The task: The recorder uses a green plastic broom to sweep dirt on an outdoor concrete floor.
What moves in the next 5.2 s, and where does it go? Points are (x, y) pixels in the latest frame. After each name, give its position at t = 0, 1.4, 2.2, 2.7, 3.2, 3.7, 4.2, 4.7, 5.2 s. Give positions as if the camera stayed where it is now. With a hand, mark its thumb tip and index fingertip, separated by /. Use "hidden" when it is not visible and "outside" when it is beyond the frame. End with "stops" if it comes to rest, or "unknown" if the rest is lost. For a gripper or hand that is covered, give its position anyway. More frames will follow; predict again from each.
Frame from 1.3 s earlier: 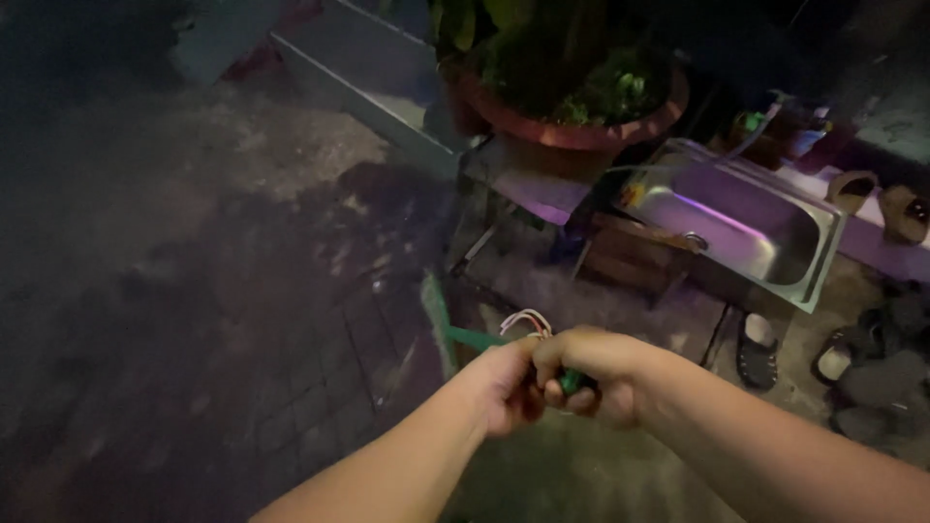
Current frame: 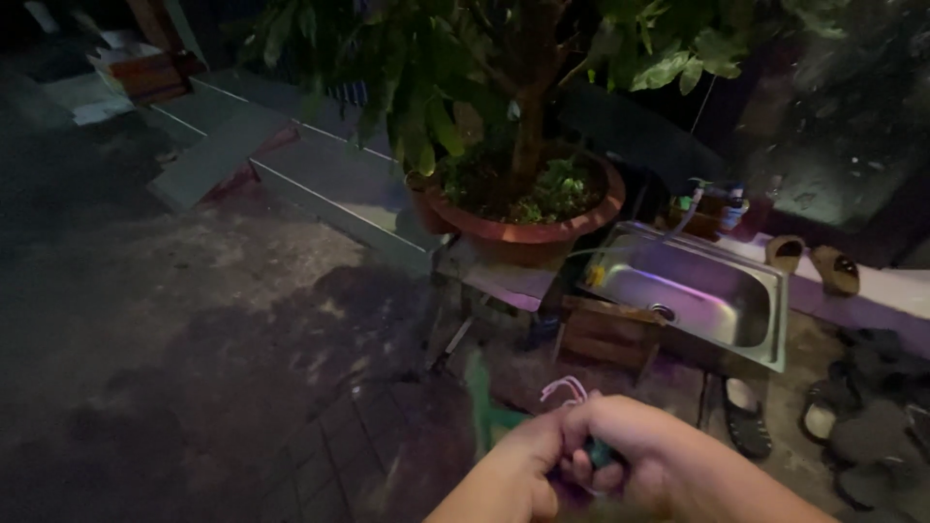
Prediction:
green plastic broom: (509, 418) (503, 436) (417, 421) (460, 417) (490, 371) (480, 378) (475, 384) (470, 384) (473, 390)
left hand: (591, 392)/(588, 425) (538, 443)/(547, 455) (461, 377)/(498, 403) (476, 380)/(512, 405) (462, 354)/(485, 383) (450, 358)/(460, 408) (442, 366)/(464, 400) (440, 362)/(447, 400) (446, 366)/(466, 399)
right hand: (567, 445)/(567, 433) (523, 486)/(515, 477) (474, 399)/(466, 408) (487, 387)/(493, 390) (471, 360)/(473, 368) (464, 361)/(465, 370) (459, 369)/(459, 378) (454, 368)/(455, 377) (458, 377)/(459, 385)

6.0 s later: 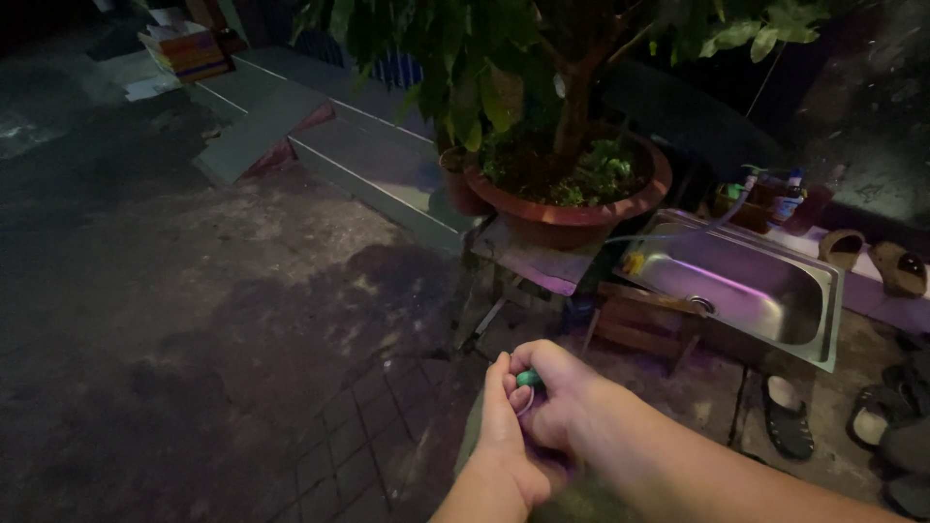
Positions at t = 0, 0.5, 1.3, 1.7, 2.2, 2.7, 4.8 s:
green plastic broom: (527, 379) (531, 381) (530, 385) (528, 407) (508, 405) (666, 427) (493, 412)
left hand: (496, 359)/(512, 397) (503, 358)/(512, 401) (501, 357)/(518, 404) (501, 369)/(536, 412) (563, 389)/(563, 423) (638, 388)/(646, 439) (568, 419)/(575, 436)
right hand: (509, 364)/(509, 370) (513, 367)/(514, 375) (511, 364)/(513, 377) (521, 381)/(510, 391) (548, 435)/(563, 446) (657, 454)/(652, 470) (548, 441)/(545, 461)

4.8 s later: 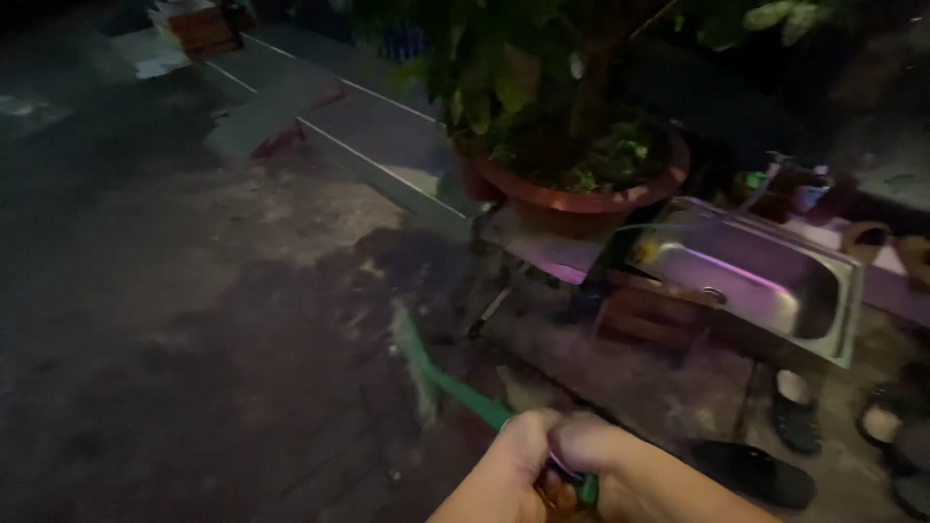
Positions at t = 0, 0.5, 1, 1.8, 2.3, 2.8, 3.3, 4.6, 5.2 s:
green plastic broom: (480, 405) (577, 424) (472, 428) (509, 435) (540, 411) (553, 450) (521, 478) outside outside
right hand: (536, 437)/(532, 458) (581, 480)/(570, 484) (554, 465)/(558, 476) (545, 494)/(537, 508) (600, 463)/(595, 477) (597, 509)/(588, 516) outside outside outside

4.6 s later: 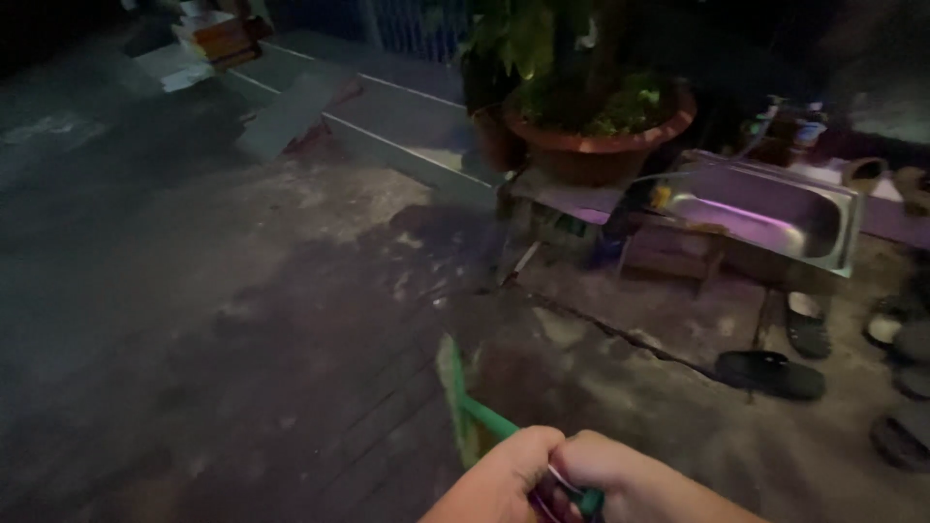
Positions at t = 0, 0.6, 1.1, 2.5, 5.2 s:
green plastic broom: (491, 420) (640, 449) (508, 434) (553, 435) (535, 421)
left hand: (568, 451)/(568, 466) (659, 473)/(653, 485) (587, 460)/(594, 479) (600, 429)/(615, 479) unknown
right hand: (551, 479)/(559, 492) (660, 518)/outside (566, 491)/(568, 498) (589, 457)/(601, 490) (613, 495)/(598, 481)

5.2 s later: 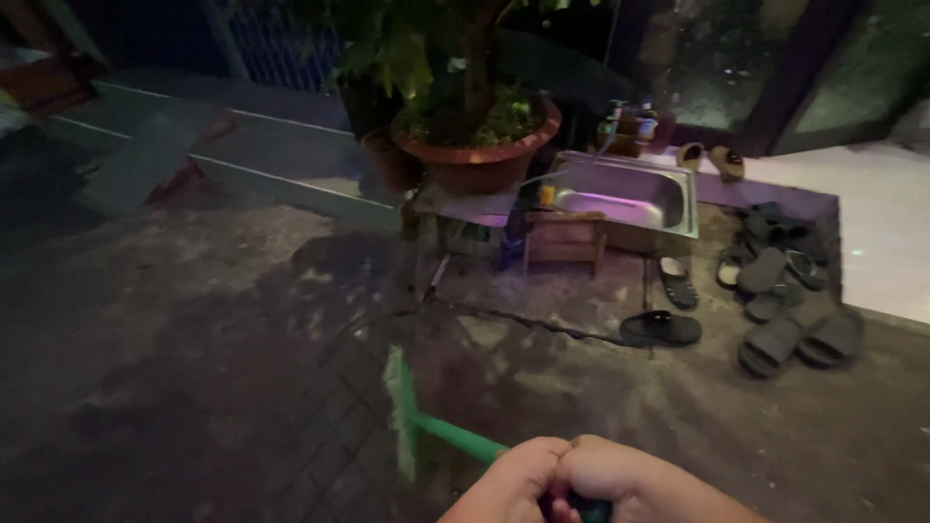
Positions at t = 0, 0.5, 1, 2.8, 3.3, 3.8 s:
green plastic broom: (468, 442) (664, 438) (647, 510) outside outside outside
right hand: (557, 496)/(540, 486) (722, 518)/(713, 521) outside outside outside outside

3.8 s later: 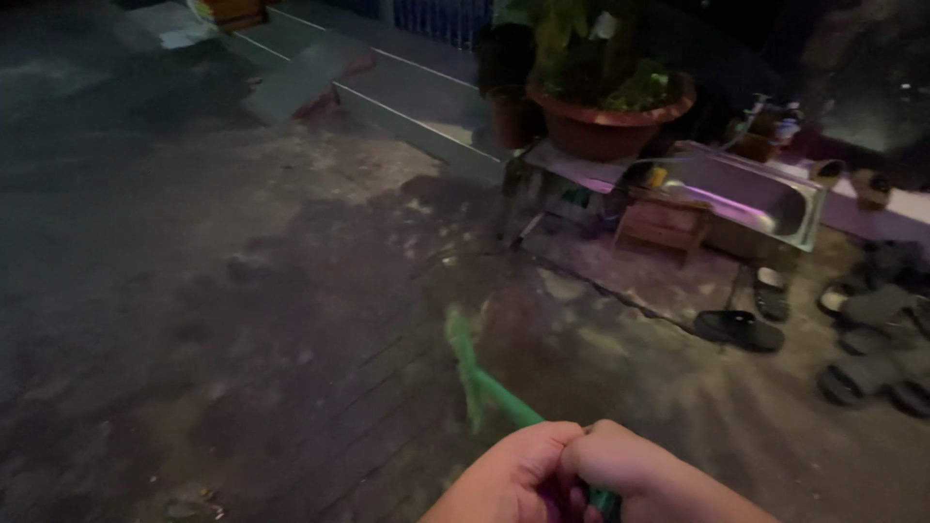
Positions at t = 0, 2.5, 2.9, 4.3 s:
green plastic broom: (509, 404) hidden hidden (637, 457)

